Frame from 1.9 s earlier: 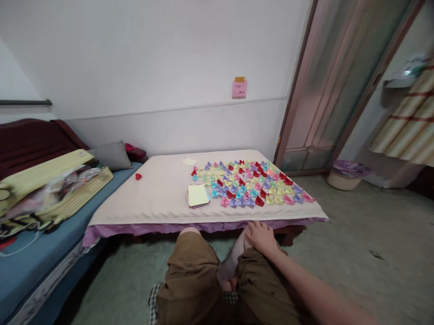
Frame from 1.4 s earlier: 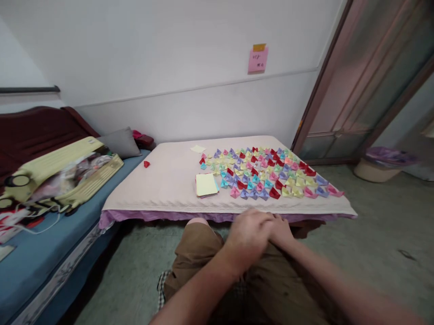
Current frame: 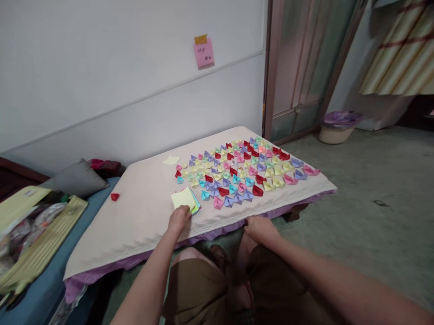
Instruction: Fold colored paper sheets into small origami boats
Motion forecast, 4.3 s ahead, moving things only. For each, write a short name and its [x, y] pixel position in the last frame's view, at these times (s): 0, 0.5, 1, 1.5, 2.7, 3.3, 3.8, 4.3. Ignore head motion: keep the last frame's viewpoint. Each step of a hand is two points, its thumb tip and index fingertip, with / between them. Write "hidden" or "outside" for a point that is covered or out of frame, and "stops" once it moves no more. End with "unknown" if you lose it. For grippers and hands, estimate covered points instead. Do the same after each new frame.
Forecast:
pale yellow paper sheet: [183, 200] [170, 203] [158, 323] hidden hidden hidden hidden hidden
left hand: [192, 213]/[190, 208] [166, 208]/[164, 205] outside unknown
right hand: [248, 227]/[249, 221] [247, 228]/[249, 222] [229, 286]/[223, 286] unknown

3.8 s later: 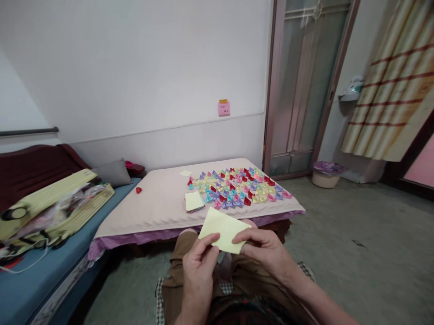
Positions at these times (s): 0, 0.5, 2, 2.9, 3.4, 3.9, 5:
pale yellow paper sheet: [225, 230] [223, 229] [212, 224] [227, 231] stops
left hand: [218, 245]/[217, 235] [225, 246]/[221, 238] [209, 233]/[207, 233] [215, 250]/[221, 245] [219, 248]/[222, 245] [219, 245]/[204, 227] [223, 247]/[225, 246]
right hand: [239, 247]/[234, 244] [233, 236]/[243, 240] [232, 239]/[233, 222] [233, 247]/[232, 250] [229, 240]/[239, 243] [229, 239]/[238, 221] [236, 236]/[238, 234]

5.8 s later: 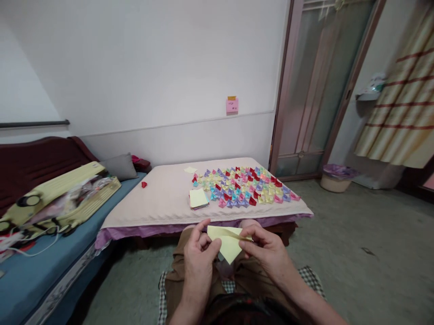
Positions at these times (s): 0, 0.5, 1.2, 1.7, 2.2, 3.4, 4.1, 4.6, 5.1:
pale yellow paper sheet: [229, 242] [232, 243] [234, 242] [233, 243] [232, 239] [229, 251] [231, 254] [227, 246] [227, 251]
left hand: [221, 236]/[209, 220] [219, 239]/[218, 236] [215, 240]/[221, 245] [221, 241]/[218, 248] [223, 241]/[220, 236] [225, 241]/[222, 245] [222, 240]/[214, 231] [224, 240]/[220, 239] [221, 240]/[222, 244]
right hand: [239, 242]/[241, 240] [241, 241]/[241, 239] [245, 243]/[244, 239] [246, 248]/[243, 253] [246, 237]/[243, 234] [242, 252]/[246, 243] [235, 247]/[240, 256] [233, 248]/[235, 257] [230, 251]/[232, 261]

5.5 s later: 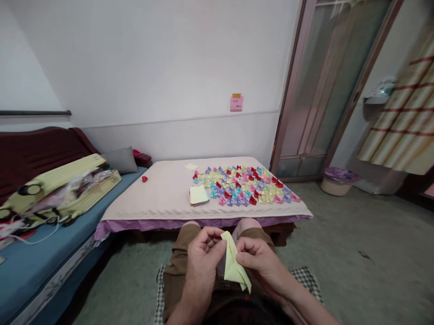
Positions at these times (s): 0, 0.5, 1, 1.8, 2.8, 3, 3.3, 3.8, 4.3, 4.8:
pale yellow paper sheet: [233, 263] [233, 266] [236, 269] [229, 249] [239, 252] stops
left hand: [227, 240]/[223, 235] [225, 243]/[229, 245] [227, 242]/[229, 247] [218, 236]/[216, 241] [236, 247]/[235, 256] [237, 247]/[236, 258] [236, 246]/[235, 258] [236, 249]/[236, 261] [235, 246]/[233, 255] [237, 247]/[234, 255]
right hand: [235, 256]/[237, 260] [236, 258]/[237, 261] [237, 262]/[239, 263] [241, 242]/[245, 250] [251, 235]/[247, 230] [250, 237]/[246, 229] [249, 239]/[245, 231] [246, 238]/[244, 238] [254, 230]/[249, 229] [249, 235]/[246, 230]

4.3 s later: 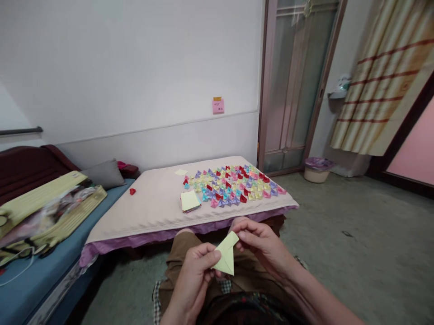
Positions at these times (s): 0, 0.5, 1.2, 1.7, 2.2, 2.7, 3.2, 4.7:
left hand: [222, 251]/[222, 259] [224, 252]/[222, 260] [226, 254]/[225, 263] [227, 253]/[226, 265] [222, 254]/[224, 255] [216, 260]/[225, 256] [211, 255]/[213, 256] [222, 259]/[218, 238]
right hand: [238, 232]/[234, 231] [235, 237]/[232, 232] [238, 243]/[232, 233] [235, 242]/[233, 241] [239, 244]/[232, 238] [242, 247]/[241, 253] [246, 257]/[247, 260] [227, 255]/[231, 258]

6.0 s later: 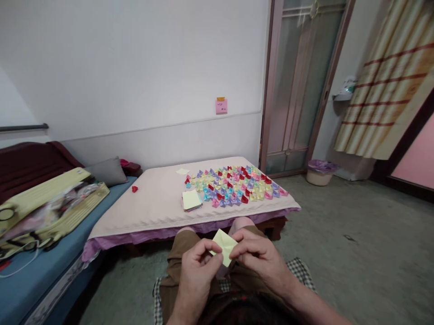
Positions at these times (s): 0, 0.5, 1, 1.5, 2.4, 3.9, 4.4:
left hand: [221, 257]/[220, 256] [222, 255]/[221, 257] [220, 250]/[218, 242] [218, 245]/[221, 250] [225, 248]/[227, 249] [233, 260]/[236, 270] [221, 247]/[224, 250]
right hand: [238, 256]/[231, 261] [233, 248]/[238, 255] [233, 245]/[230, 240] [236, 240]/[236, 248] [236, 243]/[240, 254] [227, 253]/[227, 263] [239, 248]/[238, 257]

